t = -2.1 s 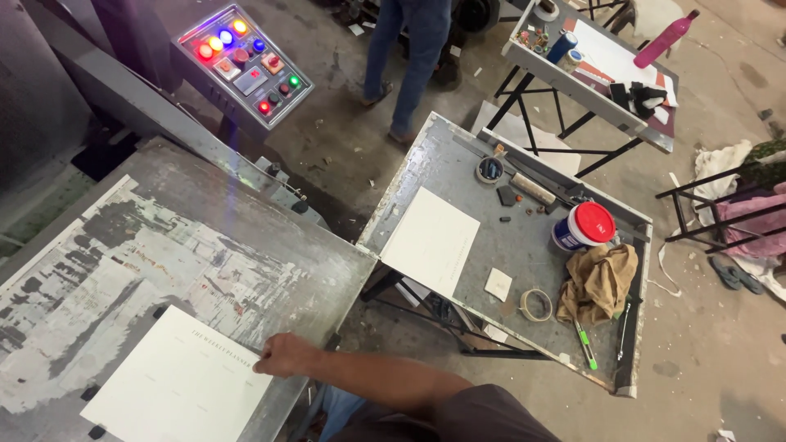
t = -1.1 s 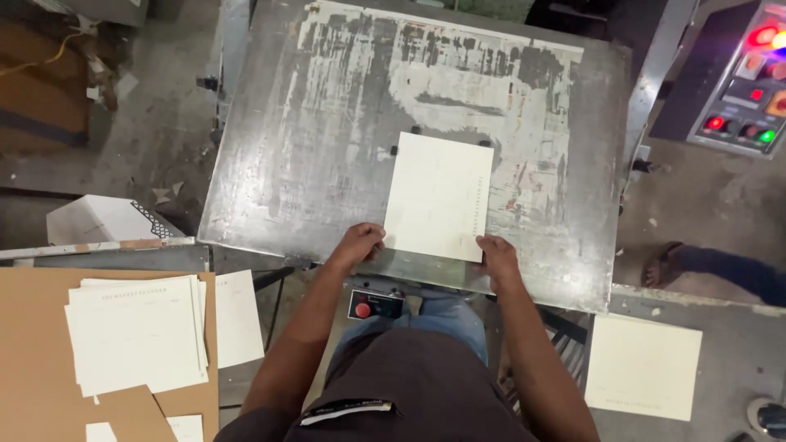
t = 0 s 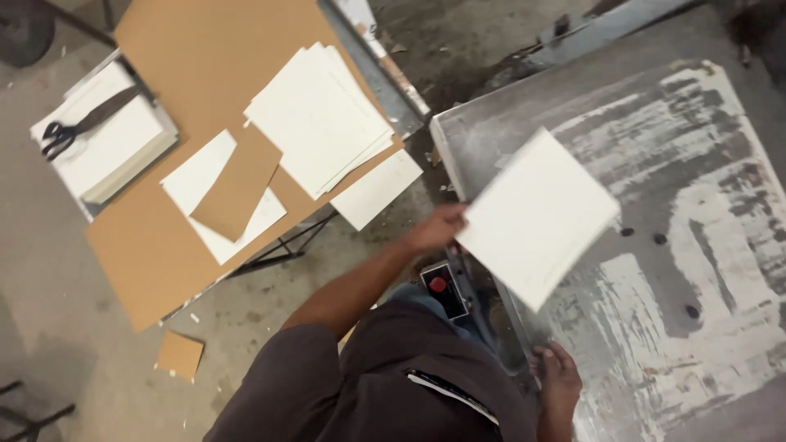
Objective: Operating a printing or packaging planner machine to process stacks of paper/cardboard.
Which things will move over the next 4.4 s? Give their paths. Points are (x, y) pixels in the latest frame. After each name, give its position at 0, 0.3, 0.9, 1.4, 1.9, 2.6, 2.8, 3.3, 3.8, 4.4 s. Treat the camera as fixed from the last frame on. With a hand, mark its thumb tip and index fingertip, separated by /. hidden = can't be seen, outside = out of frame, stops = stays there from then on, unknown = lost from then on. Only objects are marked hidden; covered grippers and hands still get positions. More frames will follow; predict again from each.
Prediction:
white weekly planner sheet: (538, 217) (371, 98) (326, 81) hidden hidden hidden hidden hidden hidden hidden
left hand: (464, 220)/(474, 215) (344, 159)/(337, 150) (331, 174)/(328, 169) (436, 144)/(432, 131) (522, 379)/(526, 375) outside/(522, 429) outside/(530, 429) outside/(533, 436) outside/(530, 441) outside
right hand: (547, 353)/(549, 344) (540, 349)/(542, 341) (530, 338)/(531, 328) (538, 407)/(547, 401) outside outside outside outside outside outside

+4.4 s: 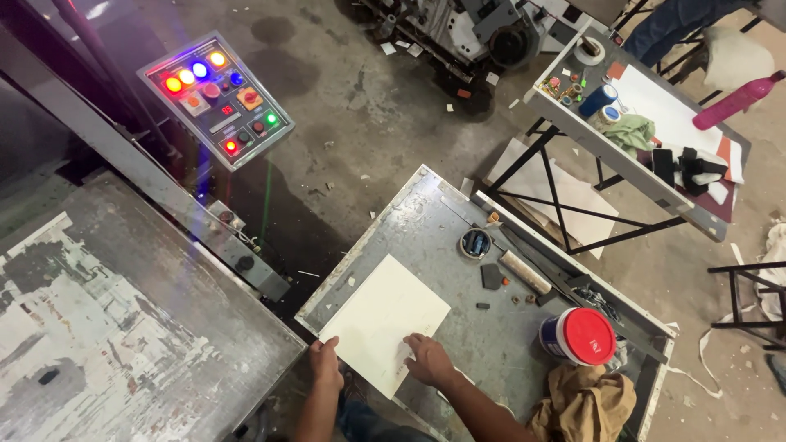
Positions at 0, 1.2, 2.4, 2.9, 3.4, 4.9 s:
thick stack of planner sheets: (384, 323) (385, 315) (408, 312) (287, 350) (181, 375) (188, 352)
left hand: (337, 336)/(335, 333) (347, 329)/(323, 310) (366, 350)/(373, 337) (207, 423)/(207, 395) (128, 421)/(110, 408) (153, 394)/(146, 380)
right hand: (406, 362)/(405, 339) (395, 362)/(414, 344) (439, 287)/(456, 243) (352, 308)/(345, 287) (243, 314)/(242, 297) (237, 323)/(237, 310)

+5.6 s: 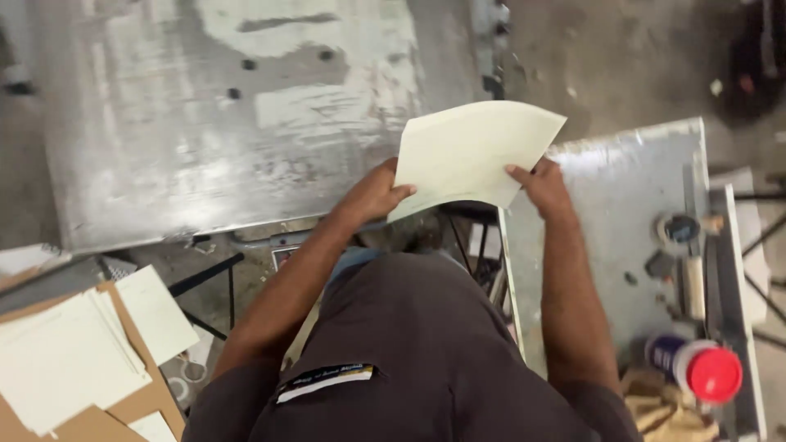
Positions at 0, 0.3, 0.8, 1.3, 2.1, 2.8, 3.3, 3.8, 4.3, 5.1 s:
thick stack of planner sheets: (473, 155) (555, 213) (559, 229) (552, 226) (568, 239) stops
white weekly planner sheet: hidden hidden hidden hidden hidden hidden (571, 225) (578, 226) (599, 225) (331, 160)
left hand: (415, 189)/(417, 169) (497, 234)/(498, 223) (518, 254)/(513, 251) (515, 252)/(509, 247) (458, 271)/(448, 265) (364, 271)/(359, 266) (345, 267)/(342, 259) (337, 263)/(335, 255) (339, 256)/(338, 251) (325, 214)/(338, 215)
right hand: (510, 170)/(515, 156) (588, 227)/(593, 219) (594, 230)/(608, 225) (587, 221)/(610, 203) (531, 238)/(541, 224) (512, 246)/(541, 233) (534, 247)/(549, 237) (540, 248)/(556, 241) (606, 243)/(606, 241) (339, 228)/(340, 219)

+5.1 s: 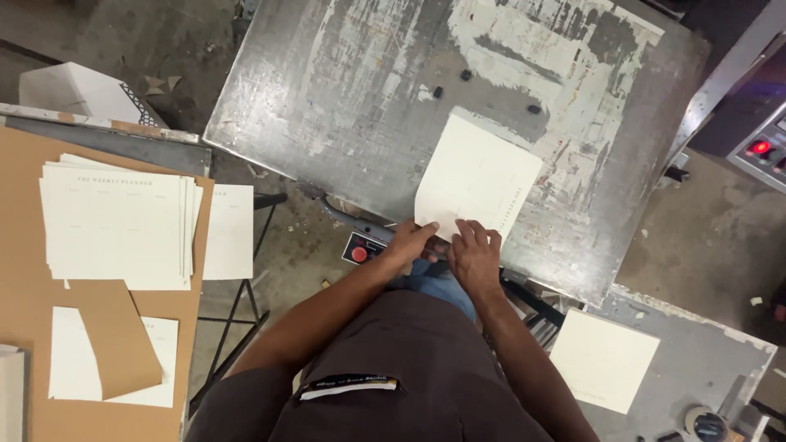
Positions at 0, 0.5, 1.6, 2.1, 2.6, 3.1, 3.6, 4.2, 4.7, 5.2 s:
white weekly planner sheet: (478, 179) (478, 176) (471, 166) (472, 159) (474, 156) (471, 158) (470, 164) (476, 157) stops
left hand: (436, 222)/(442, 227) (428, 209)/(438, 214) (414, 210)/(410, 186) (414, 205)/(411, 179) (414, 206)/(407, 172) (411, 206)/(411, 173) (407, 210)/(405, 179) (391, 243)/(393, 234) (391, 292)/(395, 277) (388, 280)/(386, 272)
right hand: (452, 247)/(457, 240) (514, 212)/(523, 205) (508, 183)/(516, 172) (501, 227)/(511, 211) (485, 238)/(497, 216) (501, 192)/(510, 179) (506, 179)/(514, 173) (507, 183)/(542, 173) (506, 183)/(508, 163) (479, 171)/(505, 141)

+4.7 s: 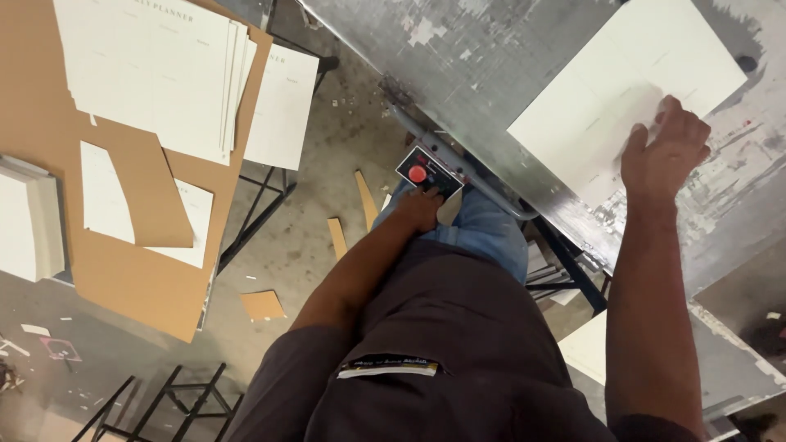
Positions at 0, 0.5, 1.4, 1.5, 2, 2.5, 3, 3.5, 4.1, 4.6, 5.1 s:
white weekly planner sheet: (629, 96) (629, 96) (629, 96) (629, 96) (629, 96) (629, 96) (629, 96) (608, 103) (615, 100) (568, 124) (332, 6)
left hand: (435, 219)/(441, 202) (433, 203)/(432, 192) (392, 162)/(395, 150) (393, 163)/(396, 151) (399, 165)/(399, 155) (467, 170)/(484, 154) (524, 141)/(527, 98) (516, 139)/(513, 103) (515, 136)/(515, 104) (494, 138)/(490, 137) (293, 115)/(280, 102)
right hand: (640, 136)/(659, 110) (616, 113)/(679, 79) (548, 233)/(552, 224) (534, 249)/(537, 244) (561, 235)/(564, 227) (614, 225)/(624, 207) (642, 204)/(640, 189) (619, 195)/(600, 194) (607, 185)/(598, 179) (576, 215)/(575, 200) (553, 218)/(551, 203)

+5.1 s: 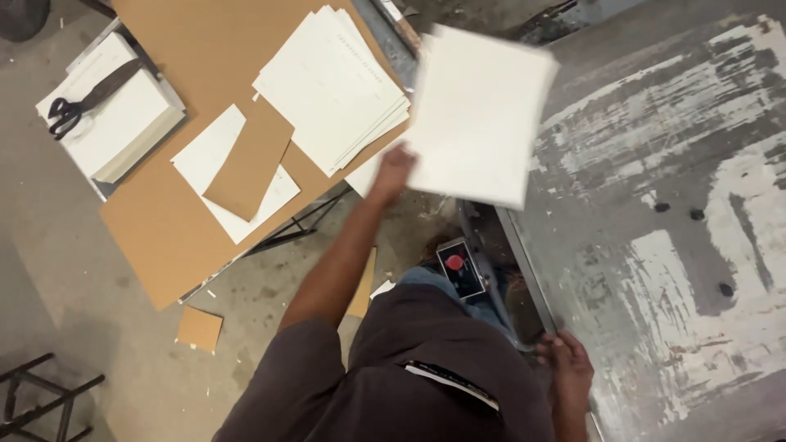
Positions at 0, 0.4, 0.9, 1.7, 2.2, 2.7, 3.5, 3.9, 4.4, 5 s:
white weekly planner sheet: (479, 115) (337, 80) (341, 60) (302, 54) stops
white weekly planner sheet: hidden hidden hidden outside outside outside (630, 291) (630, 283) stops
left hand: (415, 158)/(408, 145) (323, 133)/(322, 129) (313, 151)/(308, 128) (449, 221)/(451, 210) (448, 233)/(452, 224) (456, 250)/(458, 243) (555, 289)/(547, 299) (562, 266)/(561, 281) (563, 262)/(564, 262) (563, 262)/(571, 238)
right hand: (558, 342)/(558, 331) (552, 345)/(554, 337) (548, 378)/(552, 372) outside outside outside (563, 322)/(573, 321) (627, 342)/(636, 346) (639, 326)/(641, 323) (632, 330)/(637, 327)

